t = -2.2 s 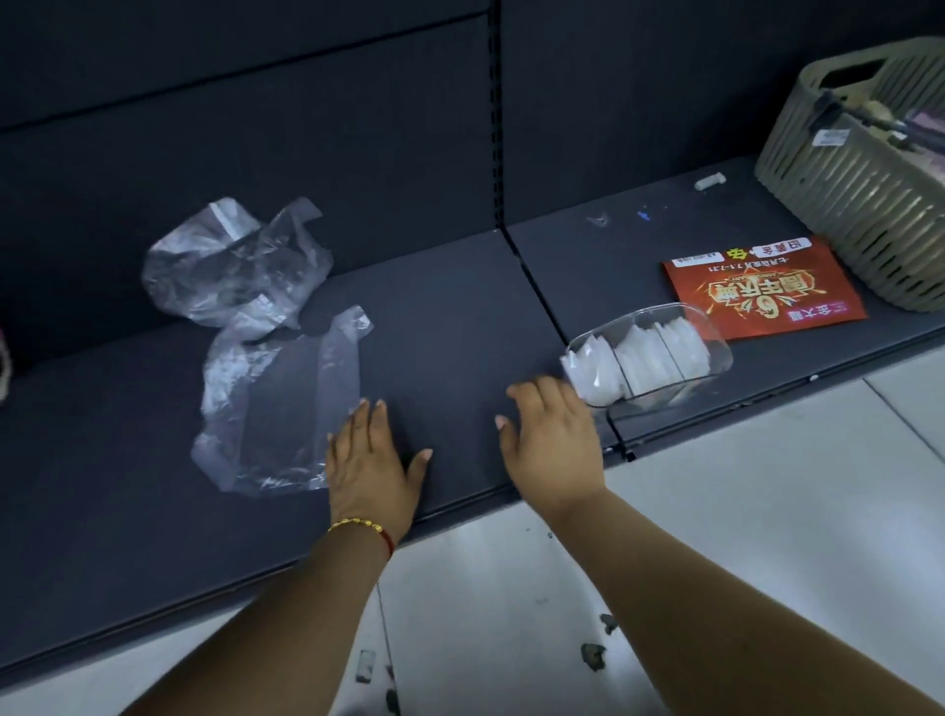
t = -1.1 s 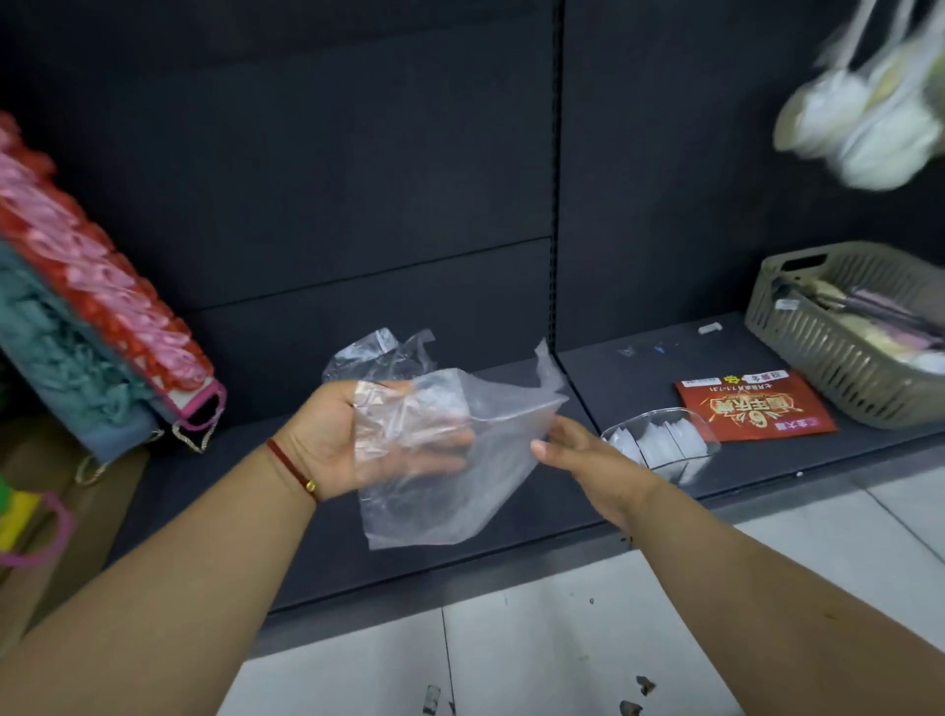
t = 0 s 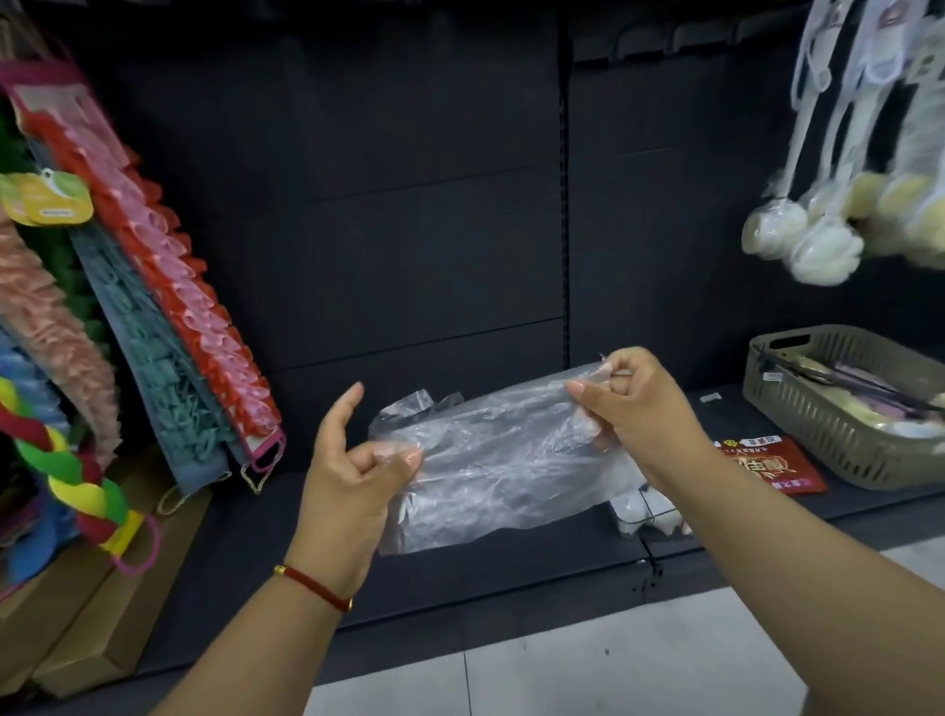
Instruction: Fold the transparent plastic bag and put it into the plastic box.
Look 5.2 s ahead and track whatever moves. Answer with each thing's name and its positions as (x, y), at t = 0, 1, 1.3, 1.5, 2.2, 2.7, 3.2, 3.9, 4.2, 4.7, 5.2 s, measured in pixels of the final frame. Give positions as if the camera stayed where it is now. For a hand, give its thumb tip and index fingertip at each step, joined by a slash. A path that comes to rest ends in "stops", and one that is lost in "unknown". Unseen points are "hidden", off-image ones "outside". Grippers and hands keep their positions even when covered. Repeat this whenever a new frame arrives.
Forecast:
transparent plastic bag: (502, 462) (509, 449) (506, 451) (500, 449) (486, 430) (484, 443) (487, 477) (495, 561) (482, 535) (492, 492) (498, 529)
left hand: (416, 450)/(373, 390) (404, 423)/(413, 427) (397, 410)/(403, 423) (387, 404)/(391, 419) (416, 450)/(417, 424) (406, 447)/(400, 431) (383, 427)/(385, 429) (444, 441)/(445, 422) (407, 411)/(397, 390) (480, 479)/(476, 494) (476, 467)/(487, 467)
right hand: (566, 377)/(596, 376) (585, 400)/(586, 407) (591, 378)/(590, 393) (580, 379)/(587, 387) (559, 419)/(551, 399) (559, 433)/(555, 412) (544, 486)/(553, 490) (461, 559)/(475, 553) (469, 581)/(487, 565) (473, 495)/(488, 487) (499, 461)/(496, 479)

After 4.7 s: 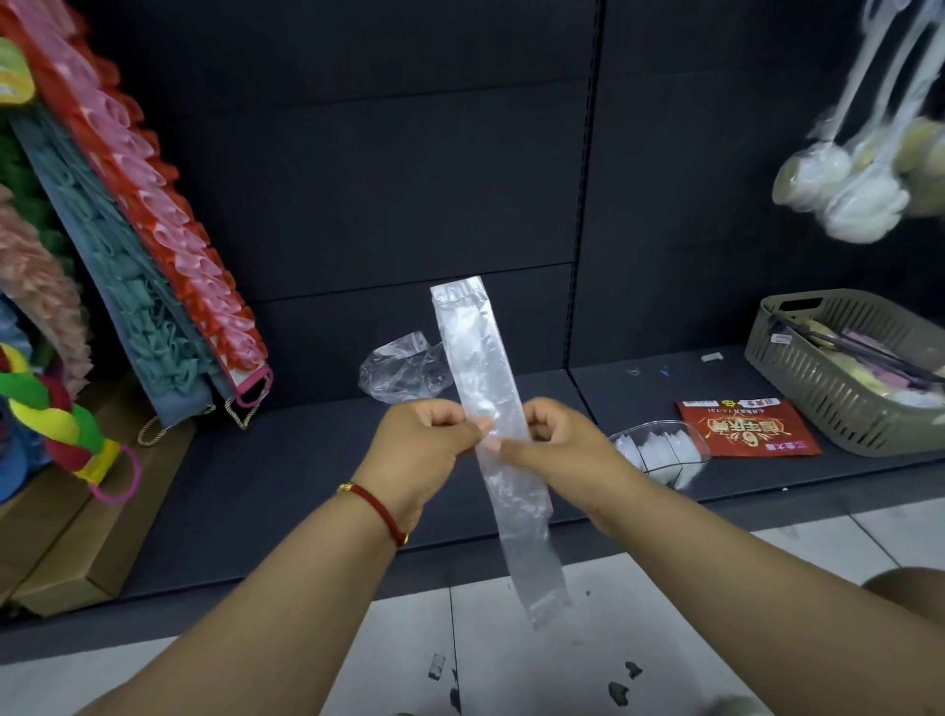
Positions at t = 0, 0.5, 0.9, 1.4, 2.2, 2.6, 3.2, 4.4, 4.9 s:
transparent plastic bag: (499, 440) (503, 478) (545, 476) (517, 453) (512, 454) (524, 427) (480, 403) (526, 416) (504, 416)
left hand: (486, 426)/(480, 441) (483, 412)/(495, 413) (452, 357)/(521, 380) (465, 359)/(503, 376) (502, 414)/(496, 367) (523, 440)/(514, 449) (485, 410)/(477, 410) (514, 434)/(488, 428) (498, 410)/(496, 421)
right hand: (480, 442)/(495, 434) (508, 407)/(505, 427) (526, 387)/(515, 405) (521, 403)/(531, 413) (514, 403)/(527, 408) (528, 382)/(549, 373) (523, 379)/(497, 442) (520, 427)/(523, 366) (511, 417)/(526, 376)

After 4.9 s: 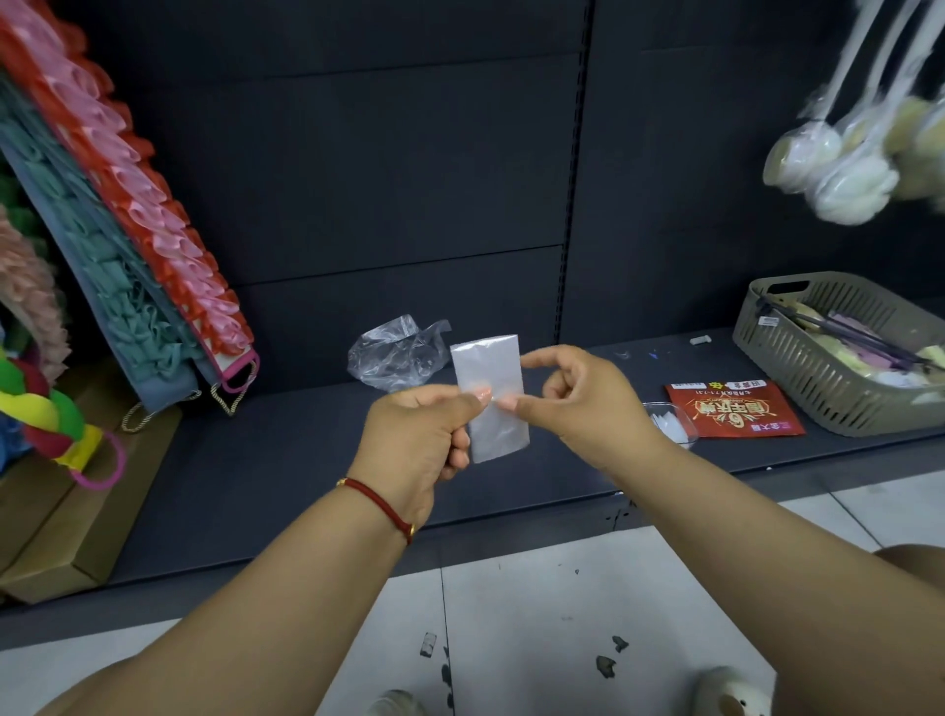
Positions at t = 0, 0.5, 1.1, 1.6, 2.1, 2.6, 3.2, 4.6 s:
transparent plastic bag: (492, 396) (510, 347) (522, 372) (534, 384) (611, 361) (668, 324) (698, 361) (682, 417)
left hand: (486, 390)/(484, 401) (495, 378)/(507, 360) (517, 377)/(530, 388) (511, 336)/(518, 389) (583, 313)/(580, 357) (654, 277)/(645, 319) (648, 343)/(651, 361) (682, 451)/(683, 441)
right hand: (499, 397)/(514, 356) (526, 370)/(511, 359) (539, 323)/(537, 371) (542, 337)/(540, 379) (613, 309)/(614, 355) (676, 290)/(671, 318) (707, 367)/(715, 370) (694, 417)/(699, 428)

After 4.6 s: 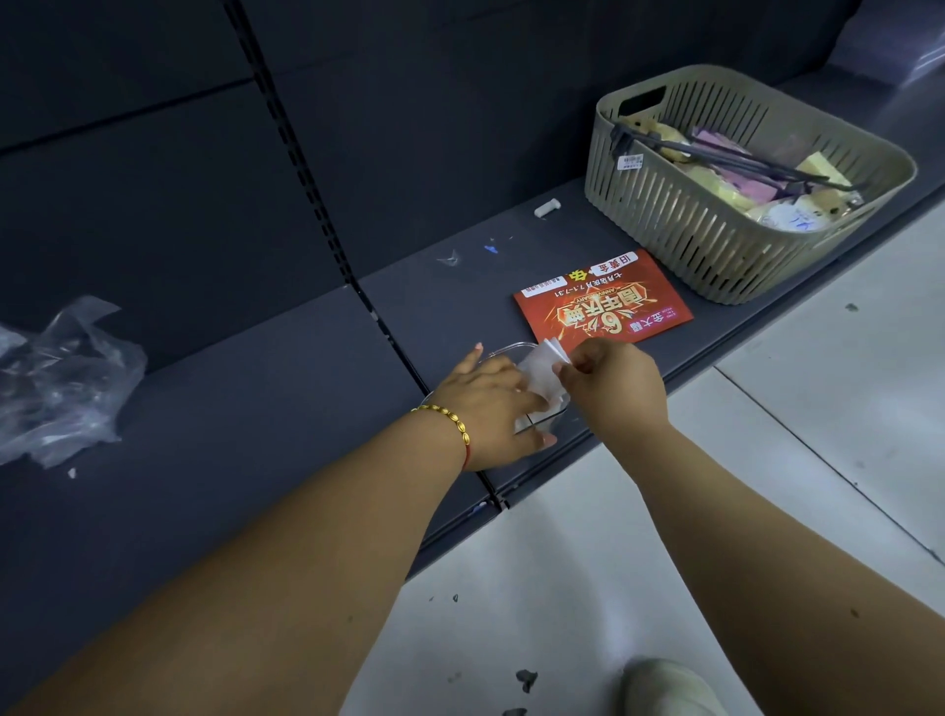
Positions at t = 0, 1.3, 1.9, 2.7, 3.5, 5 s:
transparent plastic bag: (545, 372) (524, 390) (524, 390) hidden hidden hidden
transparent plastic bag: (59, 387) (59, 387) (67, 379) (148, 462) outside outside
left hand: (554, 427)/(553, 396) (259, 463)/(217, 422) (13, 374)/outside outside unknown
right hand: (562, 361)/(572, 378) (278, 501)/(310, 461) (225, 607)/(273, 513) outside/(12, 306) unknown

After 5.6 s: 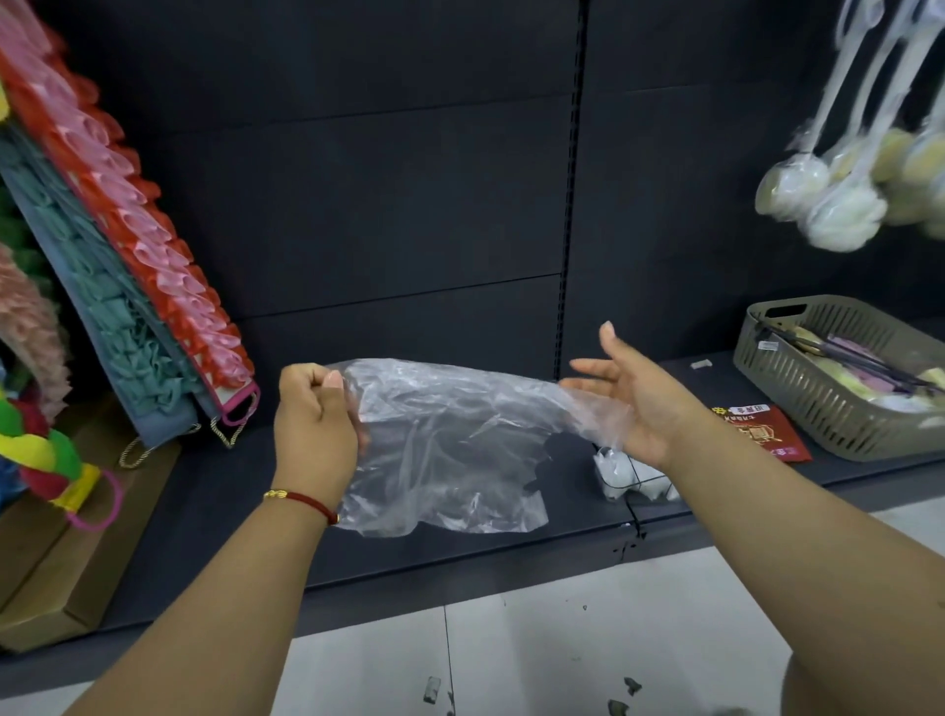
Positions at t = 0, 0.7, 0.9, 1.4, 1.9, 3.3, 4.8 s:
transparent plastic bag: (450, 440) (444, 421) (461, 432) (498, 435) (476, 428) (465, 402) (478, 419)
left hand: (325, 370)/(336, 384) (316, 373)/(333, 392) (355, 366)/(398, 407) (409, 417)/(400, 385) (362, 420)/(373, 410) (347, 345)/(377, 375) (386, 382)/(385, 396)
right hand: (595, 329)/(562, 371) (508, 437)/(515, 432) (522, 427)/(537, 431) (541, 415)/(555, 420) (554, 425)/(547, 386) (543, 384)/(529, 367) (571, 365)/(573, 386)

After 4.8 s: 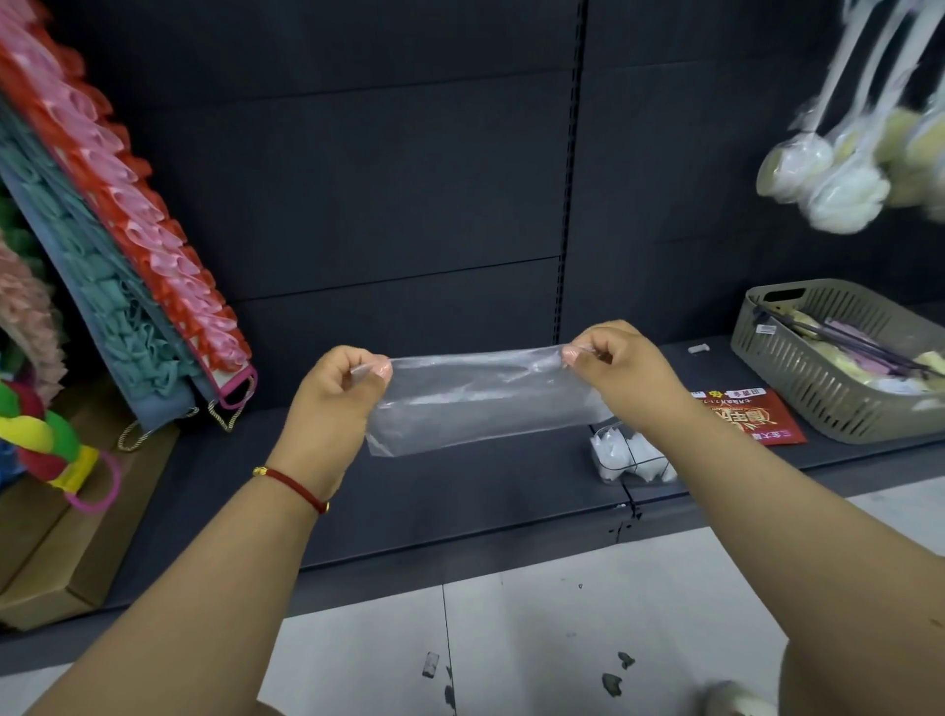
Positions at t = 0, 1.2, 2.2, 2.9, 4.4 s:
transparent plastic bag: (475, 399) (468, 383) (466, 401) (506, 439) (487, 428)
left hand: (383, 362)/(383, 375) (392, 389)/(398, 372) (360, 361)/(367, 373) (478, 355)/(484, 372) (492, 374)/(483, 407)
right hand: (569, 345)/(570, 366) (555, 388)/(550, 360) (542, 410)/(554, 409) (478, 440)/(481, 431) (491, 418)/(496, 425)

